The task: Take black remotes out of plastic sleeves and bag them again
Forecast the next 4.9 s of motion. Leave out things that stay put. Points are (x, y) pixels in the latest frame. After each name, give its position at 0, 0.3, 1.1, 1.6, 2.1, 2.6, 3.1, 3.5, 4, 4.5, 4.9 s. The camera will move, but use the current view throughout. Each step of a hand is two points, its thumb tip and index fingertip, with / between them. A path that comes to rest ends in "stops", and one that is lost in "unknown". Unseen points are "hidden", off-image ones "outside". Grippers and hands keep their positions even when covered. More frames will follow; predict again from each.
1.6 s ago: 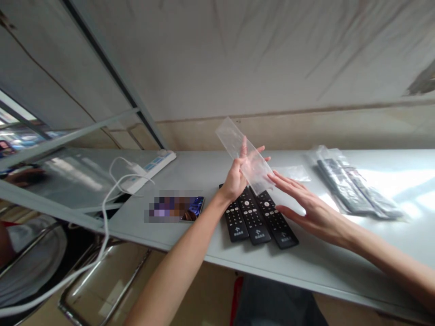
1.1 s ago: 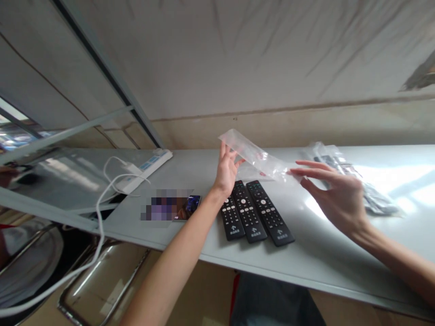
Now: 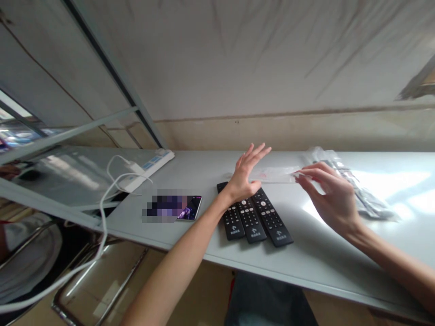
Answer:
clear plastic sleeve: (264, 176) (265, 174) (263, 175) (257, 175) (256, 172) (257, 177) (251, 178) (254, 176) (251, 181) (242, 178) (243, 180)
left hand: (255, 183)/(273, 151) (263, 181)/(276, 165) (266, 179)/(265, 185) (261, 178)/(270, 179) (253, 181)/(281, 165) (265, 183)/(281, 172) (265, 186)/(284, 163) (248, 180)/(277, 164) (265, 185)/(272, 171) (254, 180)/(272, 173) (268, 184)/(271, 182)
right hand: (299, 178)/(295, 180) (303, 177)/(295, 176) (292, 183)/(298, 181) (289, 185)/(288, 178) (287, 186)/(288, 169) (284, 189)/(281, 183) (283, 191)/(275, 183) (291, 186)/(284, 185) (289, 188)/(283, 187) (283, 194)/(272, 189) (278, 204)/(260, 192)

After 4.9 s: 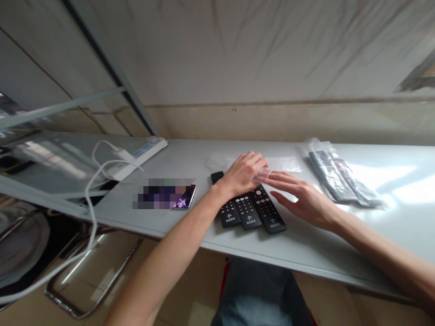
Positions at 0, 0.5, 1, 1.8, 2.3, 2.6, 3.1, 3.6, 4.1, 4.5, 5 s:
clear plastic sleeve: (238, 168) (234, 171) (232, 169) (232, 164) (230, 167) (238, 168) (258, 166) (250, 166) (247, 167) (298, 151) (301, 151)
black remote control: (266, 207) (265, 206) (284, 181) (304, 160) (288, 165) (265, 173) (278, 165) (252, 167) (242, 168) (275, 157) (279, 158)
left hand: (263, 173)/(266, 171) (259, 172)/(265, 168) (255, 162)/(260, 161) (254, 167)/(260, 160) (258, 171)/(263, 164) (266, 175)/(274, 168) (259, 172)/(264, 165) (260, 170)/(262, 166) (262, 167)/(266, 162) (258, 168)/(267, 152) (262, 170)/(270, 150)
right hand: (272, 192)/(256, 180) (263, 207)/(263, 182) (292, 177)/(288, 163) (331, 149)/(334, 153) (308, 154)/(311, 157) (286, 171)/(295, 167) (308, 152)/(313, 162) (291, 167)/(283, 166) (288, 173)/(271, 168) (328, 145)/(313, 152) (290, 165)/(278, 165)

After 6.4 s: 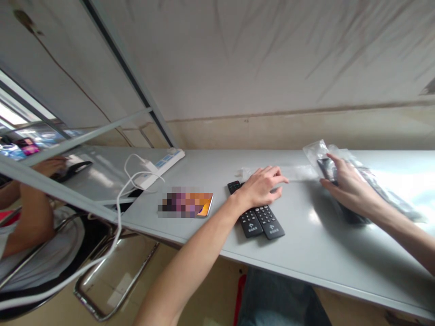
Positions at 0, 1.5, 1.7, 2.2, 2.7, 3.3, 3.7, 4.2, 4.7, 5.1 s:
clear plastic sleeve: (338, 183) (352, 185) stops
black remote control: (343, 191) (354, 189) stops
clear plastic sleeve: (284, 173) (279, 176) (278, 171) (273, 159) (283, 185) (277, 180) (274, 176) (270, 171) (266, 171) (259, 172)
left hand: (281, 188)/(288, 184) (267, 181)/(276, 189) (266, 181)/(275, 190) (283, 170)/(281, 159) (288, 178)/(302, 158) (257, 169)/(274, 159) (264, 172)/(275, 165) (270, 173)/(280, 178) (265, 171)/(266, 175) (260, 170)/(267, 171)
right hand: (320, 176)/(327, 154) (296, 190)/(288, 177) (303, 183)/(295, 169) (306, 186)/(299, 160) (296, 201)/(284, 176) (301, 190)/(302, 161) (304, 186)/(297, 184) (307, 184)/(304, 171) (306, 180)/(300, 173) (298, 187)/(288, 172)

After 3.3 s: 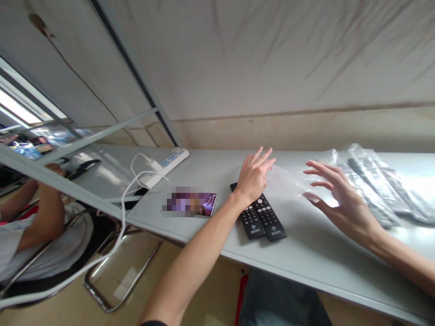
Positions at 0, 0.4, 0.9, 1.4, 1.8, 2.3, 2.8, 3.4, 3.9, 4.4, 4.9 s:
clear plastic sleeve: (280, 182) (277, 178) (273, 173) (269, 173) (261, 174) (258, 176) stops
left hand: (259, 171)/(277, 161) (266, 174)/(278, 167) (273, 175)/(283, 180) (268, 172)/(269, 177) (263, 172)/(270, 173) (260, 176)/(277, 170) (272, 179)/(281, 171) (274, 178)/(287, 172) (261, 177)/(288, 165) (273, 182)/(288, 171) (273, 183)/(288, 172)
right hand: (304, 194)/(306, 164) (308, 190)/(301, 188) (311, 187)/(308, 174) (310, 183)/(303, 176) (301, 190)/(291, 174) (301, 192)/(286, 177) (302, 193)/(285, 180) (301, 195)/(283, 184) (304, 196)/(283, 177) (302, 195)/(285, 185) (305, 191)/(288, 177)

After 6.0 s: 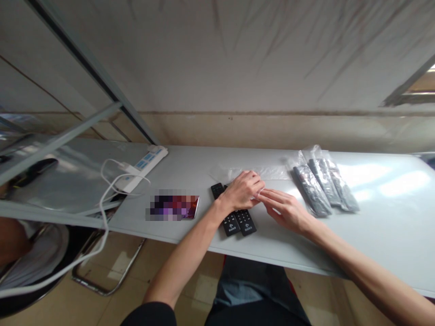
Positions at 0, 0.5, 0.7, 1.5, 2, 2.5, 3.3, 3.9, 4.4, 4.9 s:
black remote control: (241, 214) (241, 214) (241, 214) (255, 210) (285, 186) (276, 182) (262, 183) (264, 182) (239, 183) (251, 181)
clear plastic sleeve: (235, 183) (233, 186) (233, 187) (229, 181) (231, 176) (229, 178) (240, 178) (250, 182) (241, 183) (259, 179)
left hand: (261, 196)/(260, 193) (262, 201)/(263, 198) (263, 200)/(262, 200) (251, 176)/(252, 180) (248, 177)/(254, 174) (249, 184)/(256, 183) (257, 188)/(275, 173) (250, 182)/(252, 181) (248, 182)/(252, 181) (251, 183)/(258, 172)
right hand: (268, 204)/(252, 197) (257, 211)/(253, 211) (259, 210)/(253, 208) (265, 218)/(262, 205) (306, 161)/(303, 170) (304, 169)/(298, 174) (280, 182)/(289, 180) (292, 177)/(296, 179) (275, 188)/(263, 185) (289, 180)/(277, 178)

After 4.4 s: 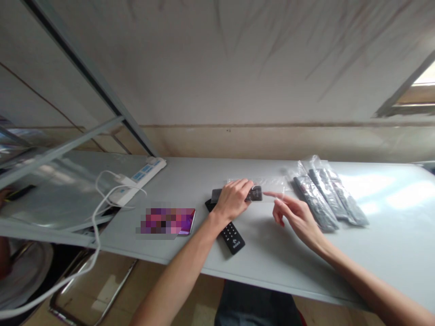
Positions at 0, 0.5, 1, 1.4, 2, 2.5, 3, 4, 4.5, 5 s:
black remote control: (237, 195) (249, 192) (262, 189) (305, 193) (308, 199) (309, 204) (315, 204) stops
clear plastic sleeve: (239, 194) (258, 190) (274, 185) (306, 183) (305, 192) (305, 198) (313, 199) stops
clear plastic sleeve: (259, 184) (259, 184) (259, 184) (259, 184) (259, 184) (259, 184) (259, 184) (256, 171) (260, 173) (249, 185)
left hand: (248, 194)/(252, 192) (251, 194)/(258, 183) (250, 197)/(258, 180) (260, 199)/(268, 194) (259, 204)/(264, 189) (263, 212)/(269, 195) (255, 203)/(265, 198) (259, 194)/(261, 187) (235, 181)/(252, 167) (236, 189)/(262, 174)
right hand: (275, 199)/(263, 196) (290, 190)/(277, 189) (279, 194)/(272, 194) (307, 176)/(303, 174) unknown

